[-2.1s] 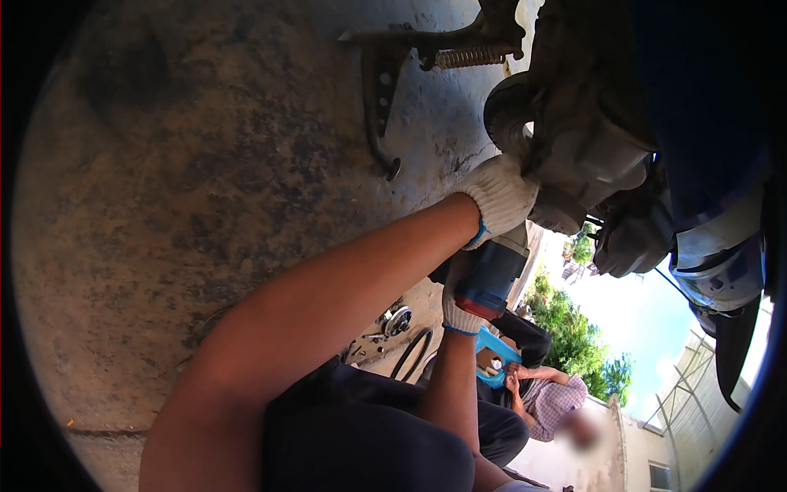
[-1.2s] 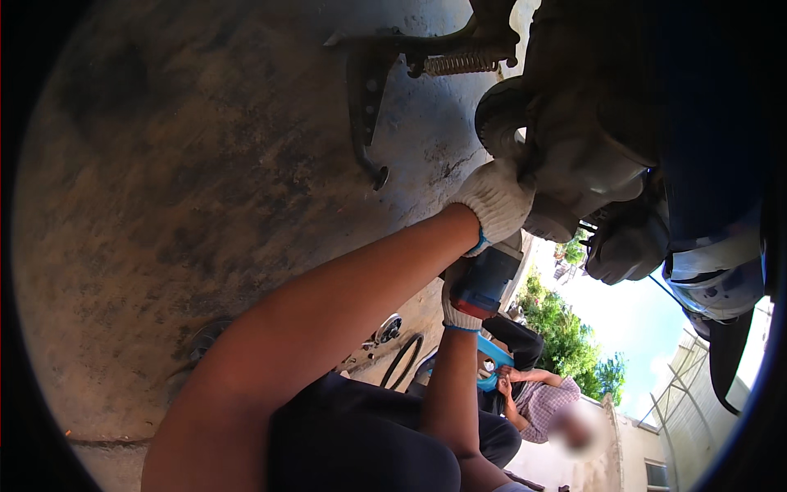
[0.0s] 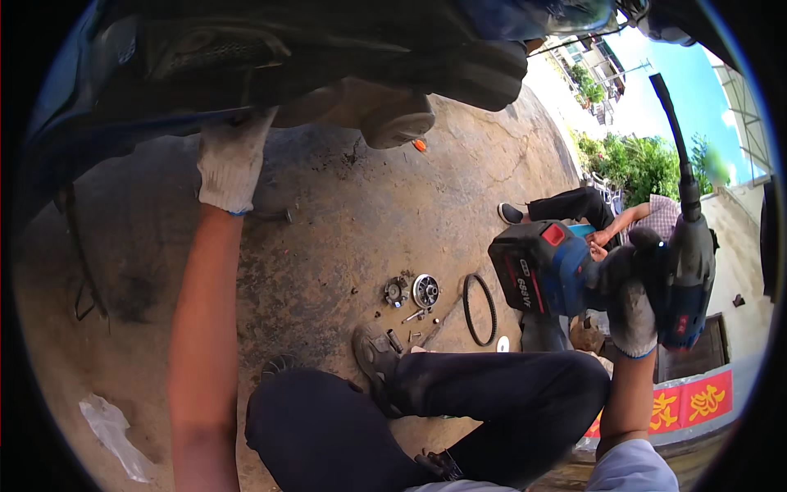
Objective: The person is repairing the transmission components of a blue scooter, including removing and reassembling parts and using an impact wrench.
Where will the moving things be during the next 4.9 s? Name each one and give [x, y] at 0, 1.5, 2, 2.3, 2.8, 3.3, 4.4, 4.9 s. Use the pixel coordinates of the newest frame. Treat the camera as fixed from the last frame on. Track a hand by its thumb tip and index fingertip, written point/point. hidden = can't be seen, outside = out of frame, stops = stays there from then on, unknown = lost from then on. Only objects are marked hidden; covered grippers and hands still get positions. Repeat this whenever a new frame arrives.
blue cordless impact wrench: [621, 277] [491, 253] [508, 245] stops
finned metal pulley plate: [278, 368] [278, 368] [278, 368] [278, 368] [278, 368] [272, 390] [425, 328] [434, 322]
left hand: [259, 108]/[235, 87] [173, 85]/[181, 113] [181, 90]/[188, 121] [183, 127]/[185, 138] [212, 118]/[197, 139] [276, 405]/[256, 367] [275, 327]/[261, 295] [230, 364]/[223, 319]
right hand: [625, 289]/[624, 227] [478, 252]/[488, 246] [485, 162]/[506, 142] [466, 107]/[491, 93] [456, 147]/[461, 130] [360, 325]/[353, 301] [421, 329]/[424, 312] [387, 316]/[387, 309]

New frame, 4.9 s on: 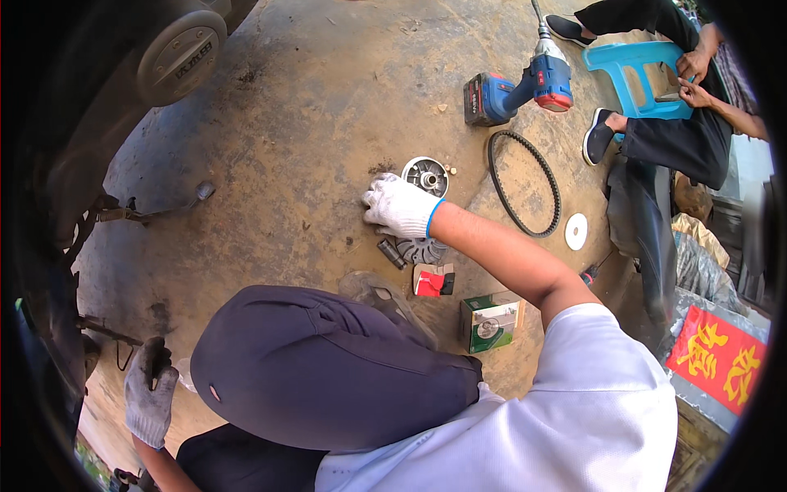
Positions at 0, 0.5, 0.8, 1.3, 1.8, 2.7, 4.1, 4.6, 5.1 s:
round silver variator pulley: [425, 177] [425, 177] [425, 177] [425, 177] [425, 177] [422, 183] [449, 187] stops
clear plastic bag: [184, 373] [184, 373] [184, 373] [228, 365] [118, 372] [364, 235] [436, 220] stops
left hand: [166, 373]/[157, 340] [174, 375]/[157, 345] [118, 377]/[117, 360] [245, 381]/[221, 383] [133, 392]/[131, 383] [336, 259]/[333, 231] [260, 204]/[272, 196] [211, 443]/[227, 431] outside
right hand: [378, 231]/[376, 220] [346, 257]/[328, 246] [369, 217]/[363, 204] [273, 165]/[291, 171] [239, 141]/[255, 136] [426, 201]/[417, 160] [401, 116]/[412, 119] [624, 373]/[588, 320] [629, 467]/[617, 462]

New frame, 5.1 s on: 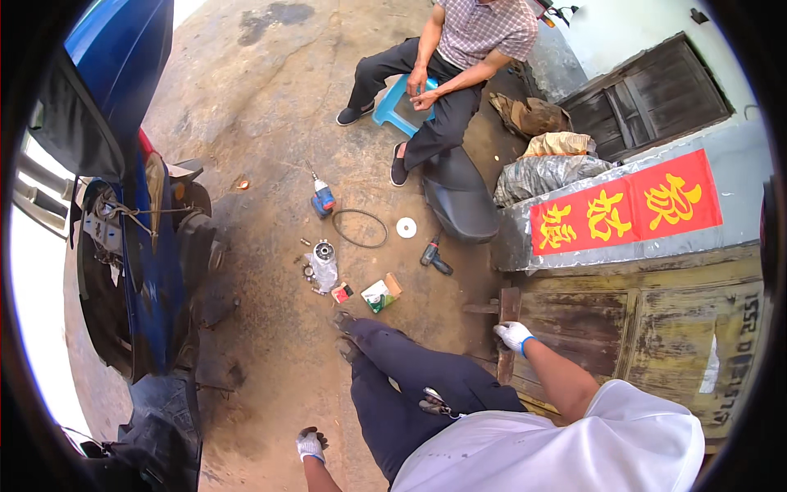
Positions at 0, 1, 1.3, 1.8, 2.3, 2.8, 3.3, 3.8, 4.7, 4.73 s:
black scooter seat with hinged storage bucket: [459, 194] [463, 196] [485, 177] [479, 173] [473, 186] [448, 193] [189, 421] hidden [71, 372] [69, 364]
left hand: [312, 427]/[314, 425] [459, 257]/[459, 233] [481, 204]/[492, 184] [482, 173]/[490, 157] [495, 149]/[496, 130] [465, 186]/[442, 147] unknown
right hand: [496, 326]/[497, 328] [488, 237]/[478, 250] [509, 210]/[496, 214] [498, 201]/[487, 208] [495, 249]/[494, 249] [543, 246]/[539, 244] [447, 175]/[435, 159] [53, 154]/[54, 150] [106, 228]/[99, 214] [104, 222]/[101, 207]

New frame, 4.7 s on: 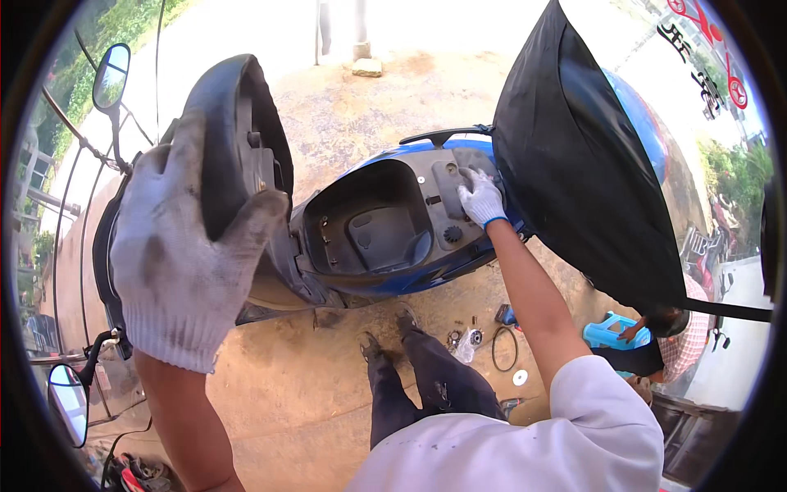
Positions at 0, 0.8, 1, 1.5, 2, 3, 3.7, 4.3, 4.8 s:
black scooter seat with hinged storage bucket: [307, 209] [416, 205] [401, 208] [382, 221] [382, 221] hidden hidden hidden hidden
white work glove with blue cuff: hidden hidden hidden hidden [382, 461] outside outside outside outside
left hand: [255, 193]/[195, 116] [397, 242]/[382, 213] [356, 246]/[334, 221] [346, 326]/[355, 321] outside outside unknown
right hand: [459, 190]/[461, 172] [498, 206]/[505, 185] [476, 176]/[480, 158] [395, 303]/[376, 317] outside outside outside unknown

